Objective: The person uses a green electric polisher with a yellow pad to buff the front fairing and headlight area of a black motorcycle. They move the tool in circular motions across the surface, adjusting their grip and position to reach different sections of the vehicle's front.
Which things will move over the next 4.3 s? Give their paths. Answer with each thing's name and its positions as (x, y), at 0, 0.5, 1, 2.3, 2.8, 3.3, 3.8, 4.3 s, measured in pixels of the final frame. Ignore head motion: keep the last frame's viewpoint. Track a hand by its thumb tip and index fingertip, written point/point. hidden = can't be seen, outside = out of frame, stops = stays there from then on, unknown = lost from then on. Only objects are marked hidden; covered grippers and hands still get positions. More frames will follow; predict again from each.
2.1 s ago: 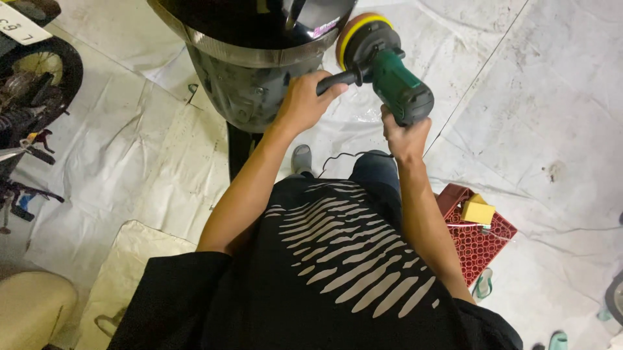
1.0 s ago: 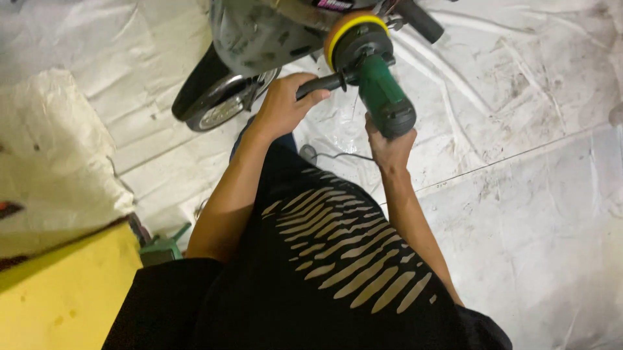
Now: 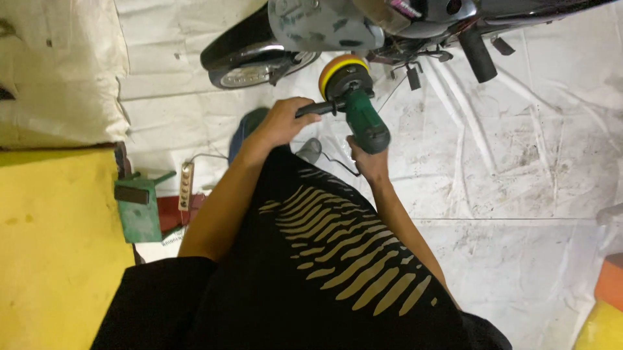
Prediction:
green electric polisher with yellow pad: (357, 105) (297, 98) (269, 81) (255, 68) (252, 57) (252, 54) (253, 55) (263, 65)
left hand: (317, 120)/(313, 108) (271, 115)/(268, 110) (242, 95)/(243, 88) (227, 76)/(230, 72) (220, 66)/(223, 62) (221, 64)/(222, 61) (223, 65)/(224, 64) (230, 71)/(231, 69)
right hand: (347, 138)/(350, 150) (297, 129)/(305, 133) (267, 109)/(276, 116) (245, 93)/(254, 102) (245, 85)/(255, 93) (242, 81)/(254, 91) (243, 82)/(256, 92) (251, 89)/(263, 102)

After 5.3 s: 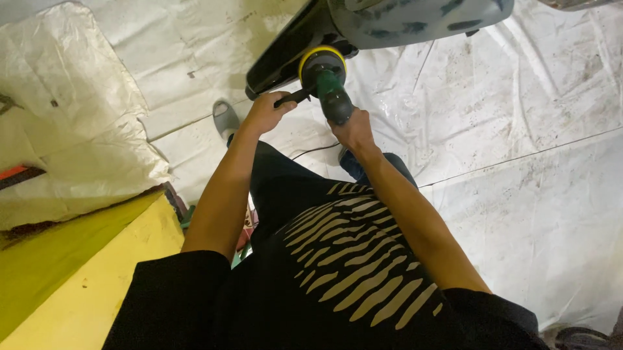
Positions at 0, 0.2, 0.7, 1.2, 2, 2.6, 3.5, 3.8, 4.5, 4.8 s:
green electric polisher with yellow pad: (328, 85) (312, 85) (305, 70) (272, 87) (317, 91) (283, 58) (333, 99) (372, 102) (371, 98) (358, 97)
motorcycle front wheel with black fender: (289, 51) (289, 51) (289, 51) (289, 51) (289, 51) (289, 51) (289, 51) (289, 51) (287, 29) (288, 8)
left hand: (295, 104)/(291, 97) (280, 107)/(275, 101) (273, 96)/(271, 93) (250, 117)/(252, 111) (291, 116)/(288, 109) (258, 86)/(258, 82) (308, 126)/(303, 119) (284, 103)/(279, 101) (254, 51)/(252, 32) (251, 15)/outside
right hand: (329, 118)/(340, 124) (314, 119)/(326, 121) (309, 106)/(323, 109) (290, 121)/(300, 114) (328, 125)/(337, 120) (292, 95)/(307, 88) (334, 131)/(341, 125) (381, 130)/(388, 134) (382, 127)/(382, 118) (365, 126)/(366, 115)

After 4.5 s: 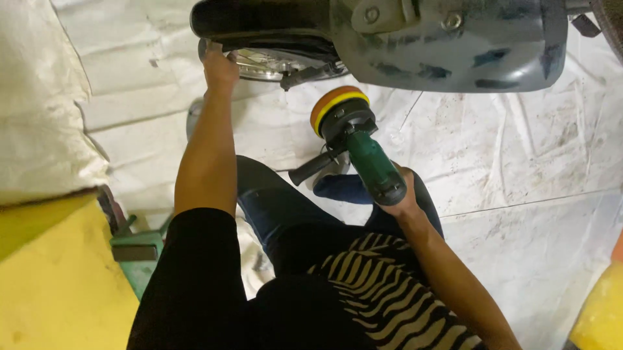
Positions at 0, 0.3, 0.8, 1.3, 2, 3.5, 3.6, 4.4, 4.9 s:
green electric polisher with yellow pad: (361, 146) (346, 141) (330, 142) (440, 175) (608, 244) outside outside outside outside
motorcycle front wheel with black fender: (268, 41) (274, 13) (295, 48) stops
black power cord: (282, 171) (282, 171) (282, 171) (282, 171) (282, 171) (282, 171) (282, 171) (398, 176) (619, 150)
left hand: (225, 57)/(226, 33) (228, 13)/outside (256, 40)/(249, 43) (385, 198)/(366, 180) (570, 269)/(539, 275) outside outside outside outside
right hand: (370, 183)/(372, 173) (349, 180)/(353, 166) (320, 180)/(332, 183) (414, 235)/(430, 240) (612, 288)/(601, 280) outside outside outside outside

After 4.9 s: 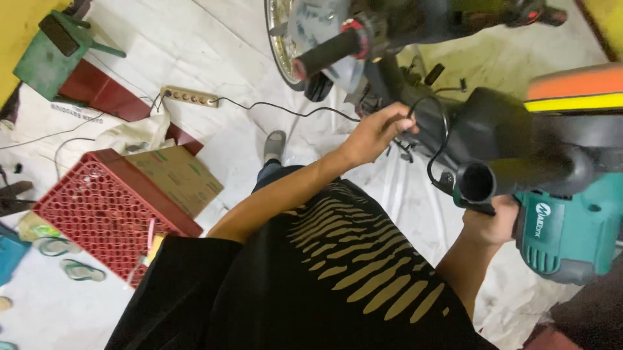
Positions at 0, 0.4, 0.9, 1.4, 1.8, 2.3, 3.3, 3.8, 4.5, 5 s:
green electric polisher with yellow pad: (572, 180) (580, 123) outside outside outside outside outside outside outside outside
black power cord: (336, 112) (367, 67) stops
left hand: (407, 125)/(412, 123) (396, 116)/(419, 90) (584, 89)/(566, 56) (539, 33)/(551, 6) (542, 6)/outside (532, 3)/outside (511, 27)/outside (519, 15)/outside outside outside
right hand: (489, 183)/(481, 181) (516, 164)/(523, 146) (591, 118)/(590, 102) (594, 68)/(596, 67) (601, 30)/(603, 38) (600, 19)/(620, 33) (594, 30)/(611, 50) (606, 23)/(613, 43) (593, 29)/(605, 44) (589, 16)/(588, 19)

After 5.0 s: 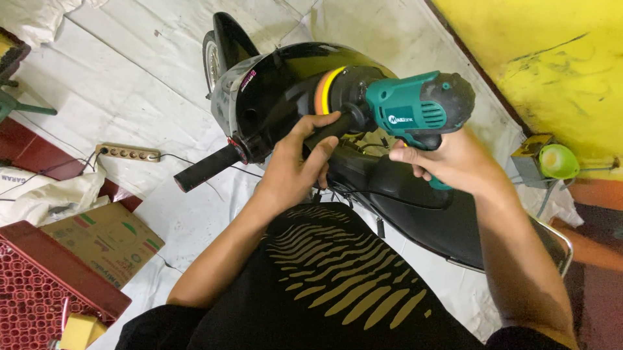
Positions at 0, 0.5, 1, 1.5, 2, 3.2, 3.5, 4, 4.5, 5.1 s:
green electric polisher with yellow pad: (395, 101) (391, 111) (386, 111) (413, 109) (413, 105) (405, 142) (419, 116) (381, 131) (316, 149) (266, 152)
left hand: (331, 145)/(337, 119) (326, 148)/(332, 126) (320, 152)/(322, 132) (350, 130)/(350, 115) (349, 126)/(348, 111) (342, 162)/(341, 147) (362, 123)/(355, 109) (312, 154)/(306, 138) (244, 196)/(239, 175) (187, 195)/(174, 178)
right hand: (396, 151)/(399, 150) (396, 154)/(411, 178) (395, 151)/(411, 178) (412, 151)/(415, 173) (417, 146)/(419, 165) (403, 178)/(413, 198) (418, 153)/(415, 150) (386, 170)/(385, 169) (332, 188)/(339, 180) (285, 183)/(291, 170)

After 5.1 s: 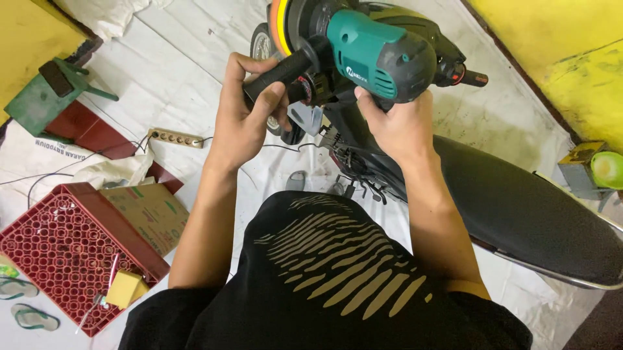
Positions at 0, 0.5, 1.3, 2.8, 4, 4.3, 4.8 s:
green electric polisher with yellow pad: (355, 47) (350, 54) (322, 62) (466, 62) (361, 157) (323, 148) (290, 128)
left hand: (278, 86)/(269, 69) (273, 91)/(264, 74) (250, 102)/(243, 82) (397, 73)/(391, 56) (335, 184)/(324, 179) (303, 173)/(293, 170) (272, 147)/(268, 147)
right hand: (364, 91)/(372, 74) (360, 97)/(367, 85) (332, 105)/(335, 88) (461, 105)/(457, 112) (375, 190)/(382, 185) (340, 189)/(345, 163) (287, 167)/(303, 142)

